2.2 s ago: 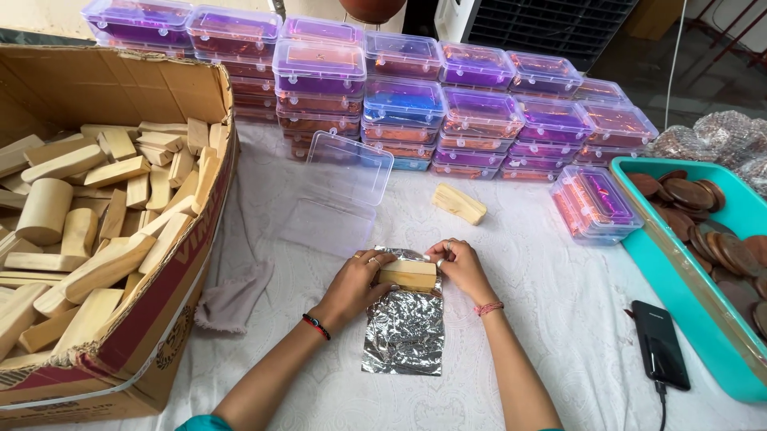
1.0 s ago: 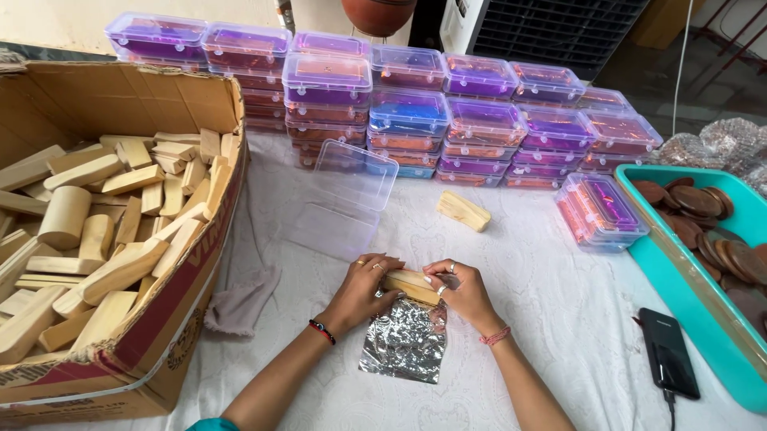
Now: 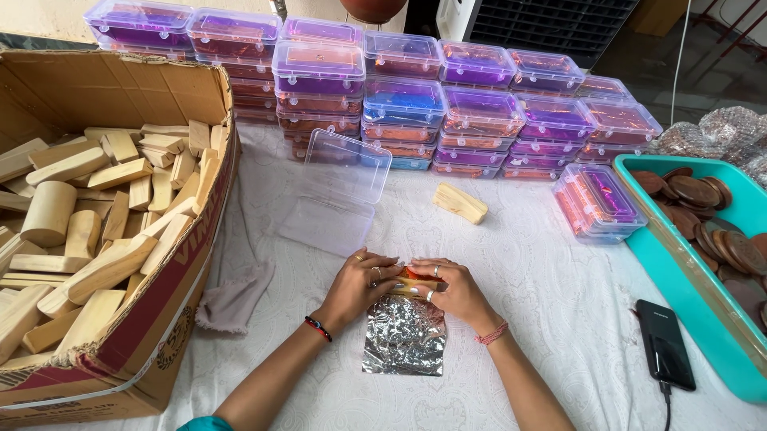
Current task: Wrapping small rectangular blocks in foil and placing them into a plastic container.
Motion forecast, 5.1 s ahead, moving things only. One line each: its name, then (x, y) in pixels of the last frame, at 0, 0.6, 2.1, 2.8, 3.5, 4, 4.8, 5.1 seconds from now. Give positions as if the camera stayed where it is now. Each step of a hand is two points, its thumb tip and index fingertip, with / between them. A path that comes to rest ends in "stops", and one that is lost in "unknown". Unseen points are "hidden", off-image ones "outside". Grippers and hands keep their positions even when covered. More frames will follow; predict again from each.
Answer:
orange and silver foil wrapper: (405, 327) (406, 326) (407, 316) (409, 254) (412, 267) (410, 256) stops
left hand: (394, 286)/(399, 269) (385, 288)/(401, 263) (376, 308)/(398, 269) (396, 265)/(393, 273) stops
right hand: (416, 290)/(412, 269) (415, 292)/(415, 274) (416, 290)/(413, 273) (441, 286)/(434, 280) (421, 267)/(420, 269) (422, 267)/(419, 261) stops

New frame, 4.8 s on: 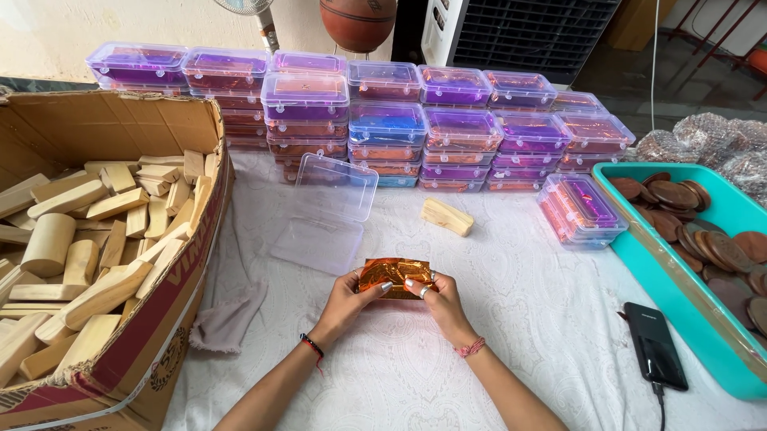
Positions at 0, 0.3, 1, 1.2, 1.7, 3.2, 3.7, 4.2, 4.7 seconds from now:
orange and silver foil wrapper: (395, 279) (396, 276) (395, 284) (392, 288) (392, 291) (393, 297) (394, 300) (373, 244) (350, 244)
open clear plastic container: (324, 220) (324, 220) (324, 220) (324, 220) (324, 220) (324, 220) (324, 220) (332, 214) (356, 227)
left hand: (383, 286)/(386, 274) (383, 283)/(383, 274) (379, 286)/(382, 277) (381, 285)/(381, 274) (379, 287)/(382, 276) (376, 305)/(385, 288) (374, 310)/(386, 291) (285, 225)/(277, 205) (318, 245)/(315, 234)
right hand: (410, 283)/(404, 280) (412, 279)/(406, 276) (410, 279)/(408, 270) (406, 284)/(406, 277) (410, 282)/(402, 279) (410, 314)/(400, 290) (418, 311)/(408, 298) (397, 263)/(390, 246) (370, 251)/(357, 235)

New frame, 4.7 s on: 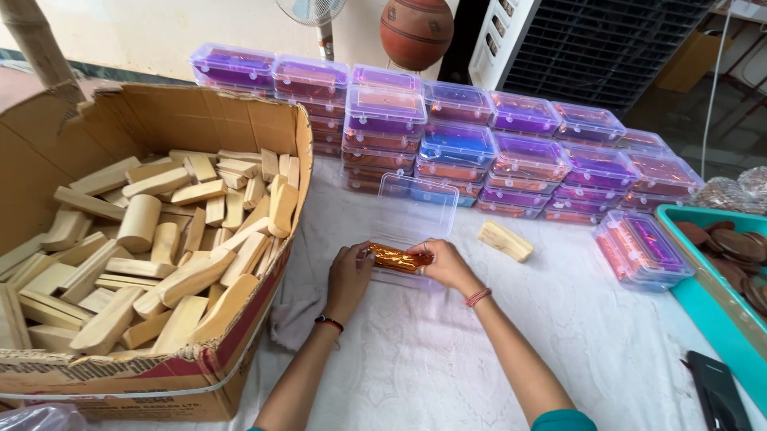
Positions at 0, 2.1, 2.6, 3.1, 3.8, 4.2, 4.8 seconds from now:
purple and silver foil sheet: hidden outside outside outside outside outside (427, 295)
left hand: (371, 256)/(368, 244) outside outside outside outside outside (447, 341)/(466, 311)

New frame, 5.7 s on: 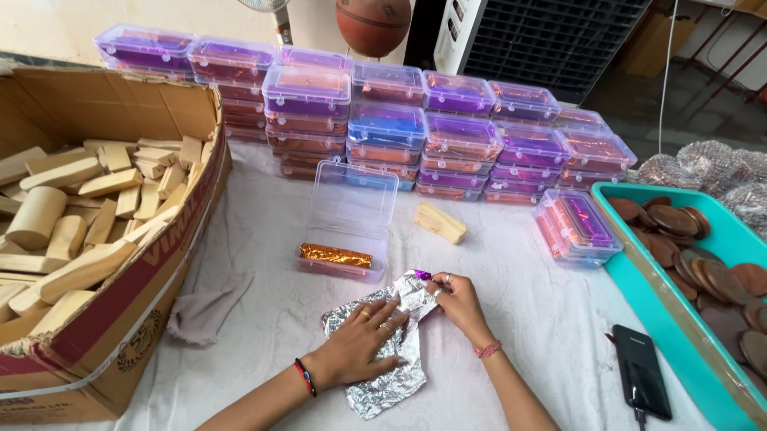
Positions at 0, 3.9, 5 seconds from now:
crumpled orange foil sheet: hidden outside (392, 284)
left hand: (398, 357)/(403, 313) outside (391, 263)/(356, 231)
right hand: (428, 285)/(424, 288) (390, 296)/(382, 296) (406, 286)/(403, 283)

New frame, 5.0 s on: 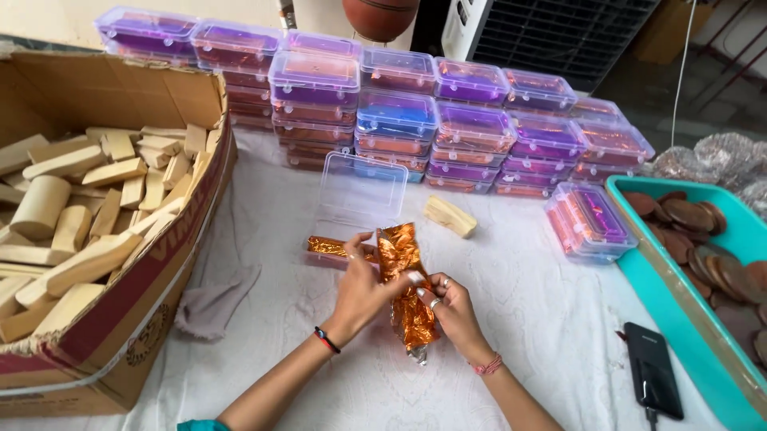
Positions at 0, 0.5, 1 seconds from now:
crumpled orange foil sheet: (407, 290) (415, 315) (405, 318)
left hand: (408, 270)/(372, 236) (394, 296)/(402, 245) (400, 292)/(402, 278)

